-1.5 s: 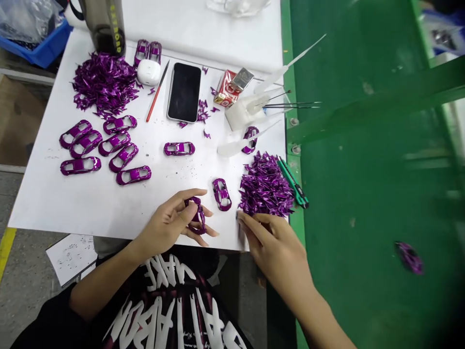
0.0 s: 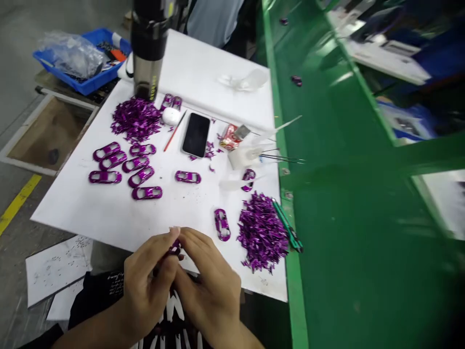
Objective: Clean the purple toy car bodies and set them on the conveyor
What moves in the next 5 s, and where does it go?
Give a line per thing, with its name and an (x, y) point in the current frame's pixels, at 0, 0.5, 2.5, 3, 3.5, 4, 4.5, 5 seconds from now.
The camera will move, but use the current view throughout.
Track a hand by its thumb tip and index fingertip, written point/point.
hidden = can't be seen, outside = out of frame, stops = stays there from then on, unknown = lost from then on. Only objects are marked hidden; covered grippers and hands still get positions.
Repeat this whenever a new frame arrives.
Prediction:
purple toy car body: (173, 249) (157, 267) (189, 221) (188, 221) (187, 218) (182, 221) (182, 221) (174, 220)
white needle-tip glue bottle: (231, 184) (231, 184) hidden (262, 284) (262, 202) hidden hidden hidden
small purple plastic part: hidden hidden hidden hidden hidden hidden (145, 143) (184, 170)
left hand: (177, 260)/(177, 234) (169, 294)/(163, 283) (209, 241)/(200, 207) (209, 237)/(201, 207) (201, 225)/(200, 205) (198, 230)/(197, 212) (197, 231)/(197, 213) (184, 219)/(186, 203)
right hand: (172, 255)/(170, 235) (151, 270)/(157, 262) unknown

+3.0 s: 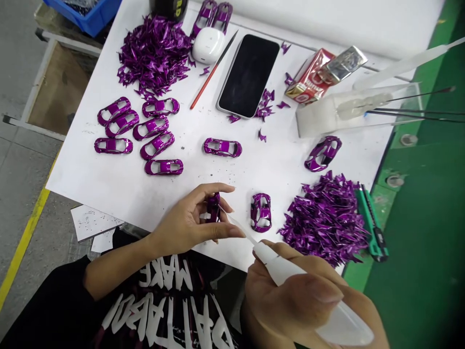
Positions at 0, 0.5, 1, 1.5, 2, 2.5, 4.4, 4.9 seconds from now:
purple toy car body: (213, 207) (212, 203) (204, 207) (203, 206) (193, 207) (216, 217) (223, 224) (224, 224)
white needle-tip glue bottle: (312, 296) (352, 189) hidden hidden hidden (286, 160) stops
small purple plastic part: hidden hidden hidden (161, 98) (213, 136) (236, 212) hidden hidden
left hand: (242, 234)/(233, 190) (232, 216)/(233, 187) (228, 228)/(227, 196) (225, 228)/(226, 197) (206, 213)/(211, 185) (232, 237)/(235, 205) (218, 226)/(230, 215) (218, 226)/(231, 213)
right hand: (248, 258)/(272, 261) (306, 183)/(298, 175) (200, 114)/(205, 118) (163, 98)/(166, 91) (203, 141)/(213, 139) (241, 220)/(233, 211) unknown

